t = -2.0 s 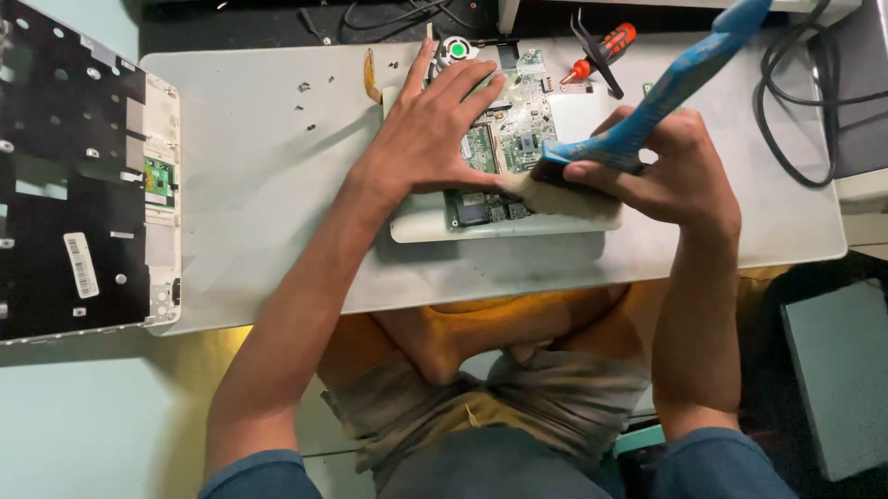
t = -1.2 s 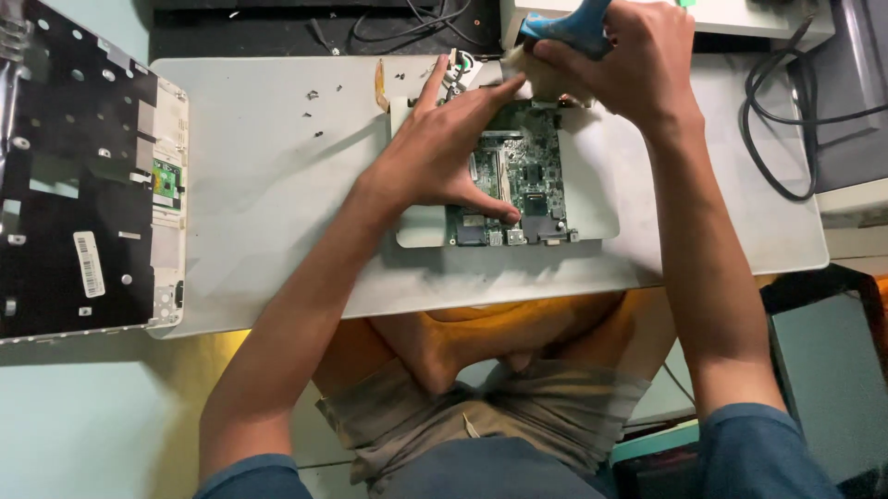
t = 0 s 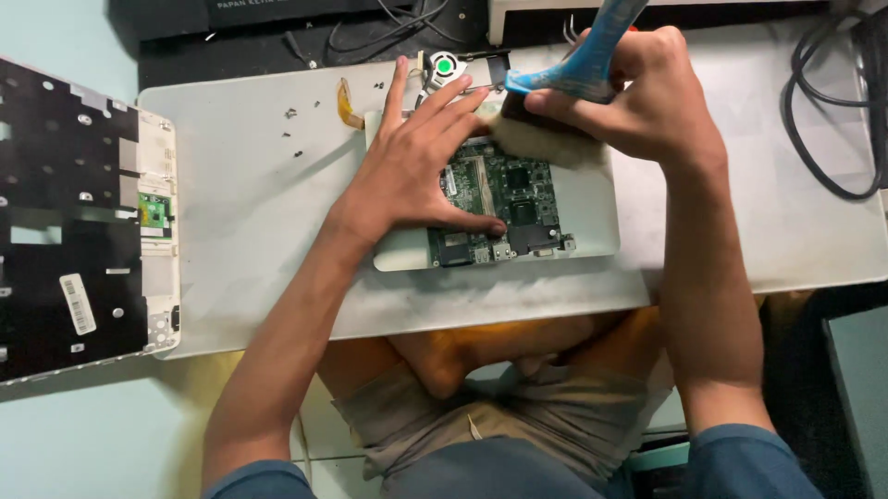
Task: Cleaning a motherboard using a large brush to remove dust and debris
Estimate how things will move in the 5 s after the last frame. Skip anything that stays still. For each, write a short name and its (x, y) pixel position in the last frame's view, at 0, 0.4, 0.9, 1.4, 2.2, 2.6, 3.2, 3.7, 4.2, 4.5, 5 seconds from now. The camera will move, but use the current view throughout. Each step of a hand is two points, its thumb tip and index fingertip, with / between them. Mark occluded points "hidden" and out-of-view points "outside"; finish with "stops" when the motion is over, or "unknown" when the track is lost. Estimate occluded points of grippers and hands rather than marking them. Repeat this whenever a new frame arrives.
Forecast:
large blue-handled brush: (566, 83) (553, 65) (560, 64) (524, 53) (560, 27) (568, 17) (565, 23) (581, 43) (576, 49) (575, 48) (587, 32)
left hand: (506, 237)/(491, 103) (509, 238)/(485, 65) (511, 234)/(483, 65) (513, 230)/(461, 54) (510, 225)/(484, 82) (511, 224)/(470, 77) (511, 221)/(466, 82) (503, 233)/(474, 89) (501, 240)/(483, 96) stops
right hand: (526, 102)/(579, 102) (510, 79)/(573, 75) (518, 71)/(554, 79) (508, 67)/(528, 30) (550, 45)/(579, 23) (548, 37)/(583, 6) (543, 41)/(583, 17) (573, 41)/(618, 68) (573, 47)/(585, 37) (574, 47)/(587, 33) (585, 43)/(603, 43)

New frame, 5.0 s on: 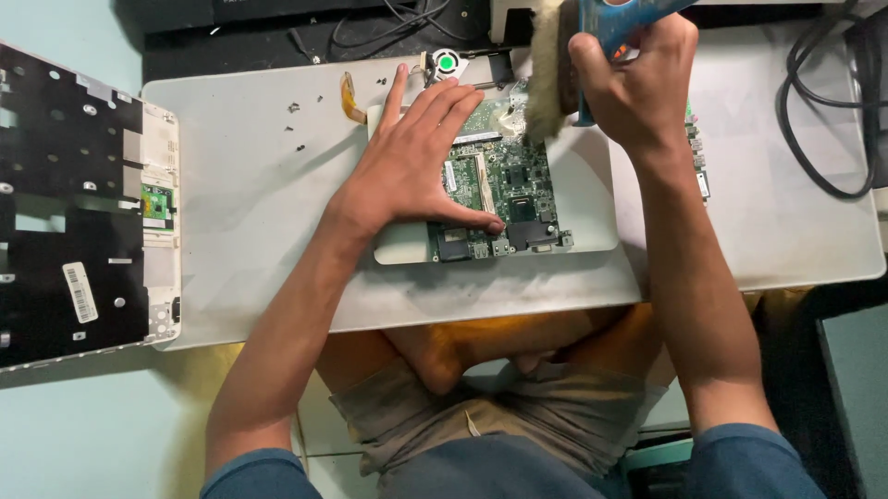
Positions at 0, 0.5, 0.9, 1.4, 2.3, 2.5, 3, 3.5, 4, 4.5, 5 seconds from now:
large blue-handled brush: (588, 30) (573, 42) (580, 36) (576, 39) (587, 33) (582, 62) (601, 76) (584, 42) (581, 38) (587, 35) (573, 53)
right hand: (587, 41)/(604, 41) (567, 54)/(573, 37) (572, 42)/(583, 32) (570, 44)/(582, 20) (579, 40)/(608, 37) (580, 69)/(581, 39) (594, 80)/(585, 50) (579, 50)/(596, 41) (581, 46)/(594, 24) (581, 45)/(619, 57) (571, 56)/(579, 35)

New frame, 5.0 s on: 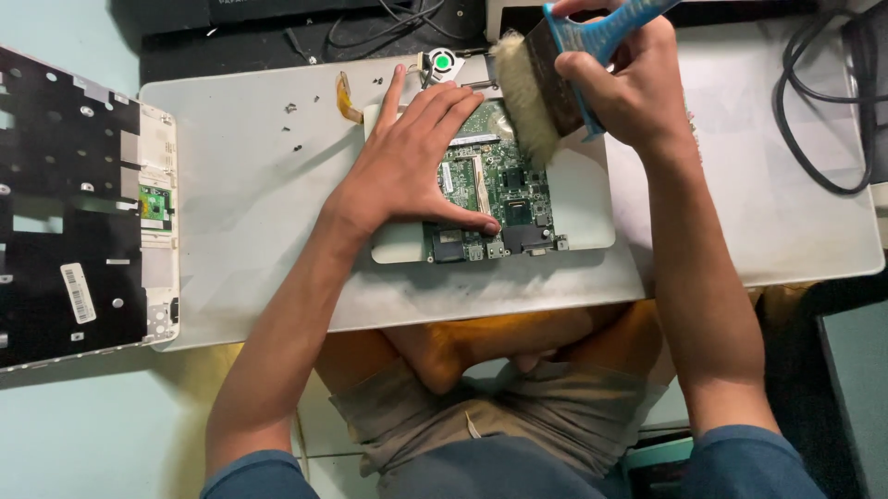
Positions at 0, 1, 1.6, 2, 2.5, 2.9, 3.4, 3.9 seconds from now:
large blue-handled brush: (572, 50) (574, 37) (570, 50) (571, 50) (588, 32) (579, 36) (589, 34) (591, 31)
right hand: (570, 52)/(577, 32) (567, 50)/(581, 43) (563, 58)/(556, 23) (569, 50)/(564, 14) (584, 41)/(595, 30) (579, 46)/(579, 27) (586, 44)/(594, 36) (586, 42)/(589, 32)

